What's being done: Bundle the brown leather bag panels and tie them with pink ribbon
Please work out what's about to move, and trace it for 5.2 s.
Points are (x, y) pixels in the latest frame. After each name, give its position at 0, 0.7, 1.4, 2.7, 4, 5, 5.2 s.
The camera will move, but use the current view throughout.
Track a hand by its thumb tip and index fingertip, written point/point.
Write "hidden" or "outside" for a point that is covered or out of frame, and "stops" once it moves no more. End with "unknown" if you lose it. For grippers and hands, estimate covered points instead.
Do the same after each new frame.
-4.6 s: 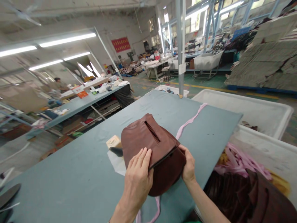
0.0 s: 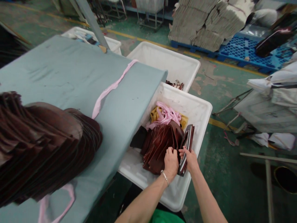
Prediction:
thick bunch of brown leather panels: (187, 147) (190, 151) (191, 155) (193, 161) (179, 152) (177, 158) (178, 158)
left hand: (174, 154)/(176, 153) (185, 168)/(187, 167) (169, 158)/(173, 149) (156, 154)/(155, 146) (177, 169)/(179, 168) (157, 158)/(157, 156) (161, 160)/(163, 159)
right hand: (183, 147)/(184, 147) (185, 155)/(188, 153) (195, 154)/(191, 152) (191, 160)/(194, 159) (177, 157)/(181, 155) stops

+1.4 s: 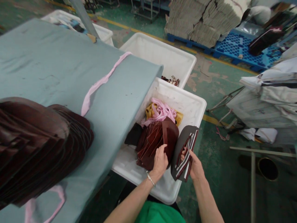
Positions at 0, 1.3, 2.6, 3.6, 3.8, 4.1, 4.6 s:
thick bunch of brown leather panels: (185, 152) (187, 158) (175, 149) (173, 155) (174, 155) (176, 152) (171, 152)
left hand: (163, 154)/(167, 146) (151, 151)/(149, 144) (172, 166)/(173, 164) (152, 155)/(152, 153) (156, 157)/(157, 156) (164, 165)/(168, 164) (163, 168)/(167, 165)
right hand: (189, 150)/(186, 149) (185, 156)/(188, 155) (171, 153)/(176, 151) (171, 155)/(173, 152) (172, 155)/(174, 152) (172, 155)/(174, 152) (169, 154)/(169, 151)

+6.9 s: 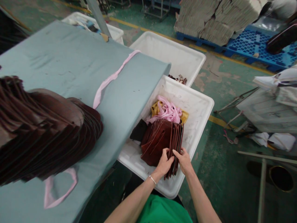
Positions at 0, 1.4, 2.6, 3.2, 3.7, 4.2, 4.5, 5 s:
thick bunch of brown leather panels: (175, 147) (181, 151) (180, 153) (181, 149) (185, 154) (185, 155) (185, 155) (179, 156)
left hand: (173, 157)/(171, 151) (174, 155)/(175, 153) (155, 149)/(154, 148) (176, 164)/(176, 152) (158, 150)/(158, 149) (160, 150)/(161, 148) (160, 149)/(161, 147) (175, 161)/(177, 153)
right hand: (175, 151)/(177, 147) (179, 153)/(182, 149) (177, 153)/(181, 149) (176, 150)/(182, 148) (181, 153)/(187, 150) unknown

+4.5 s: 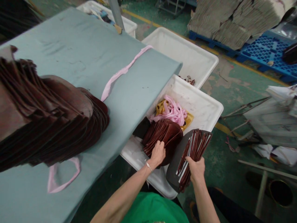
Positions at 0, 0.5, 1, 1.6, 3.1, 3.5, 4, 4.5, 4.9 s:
thick bunch of brown leather panels: (189, 159) (183, 158) (182, 162) stops
left hand: (163, 149)/(164, 148) (179, 163)/(181, 155) (161, 148)/(160, 142) (166, 153)/(167, 152) (159, 143)/(158, 141) (166, 151)/(168, 150) (160, 144)/(161, 143) (165, 151)/(167, 144) (161, 148)/(162, 139)
right hand: (187, 156)/(194, 155) (182, 156)/(186, 154) (183, 157)/(192, 156) (183, 155)/(191, 155) (183, 156)/(193, 156) stops

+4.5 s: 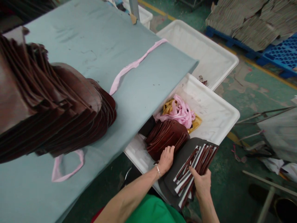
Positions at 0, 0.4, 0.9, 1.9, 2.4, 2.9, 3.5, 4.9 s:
thick bunch of brown leather panels: (191, 171) (190, 170) (189, 171) (199, 179) (175, 179) (47, 174) hidden hidden
left hand: (170, 154)/(173, 148) (166, 150)/(168, 141) (166, 148)/(164, 139) (178, 166)/(179, 157) unknown
right hand: (191, 165)/(201, 166) (191, 165)/(201, 165) (190, 164)/(201, 165) (202, 173)/(211, 174) unknown

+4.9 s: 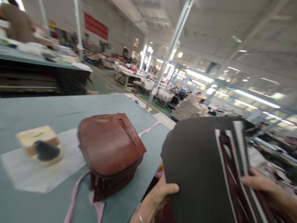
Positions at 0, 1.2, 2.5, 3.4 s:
thick bunch of brown leather panels: (211, 170) (134, 125) (128, 140) (131, 131)
left hand: (179, 191)/(181, 168) (78, 99)/(87, 92) (73, 140)/(74, 138) (134, 131)/(135, 122)

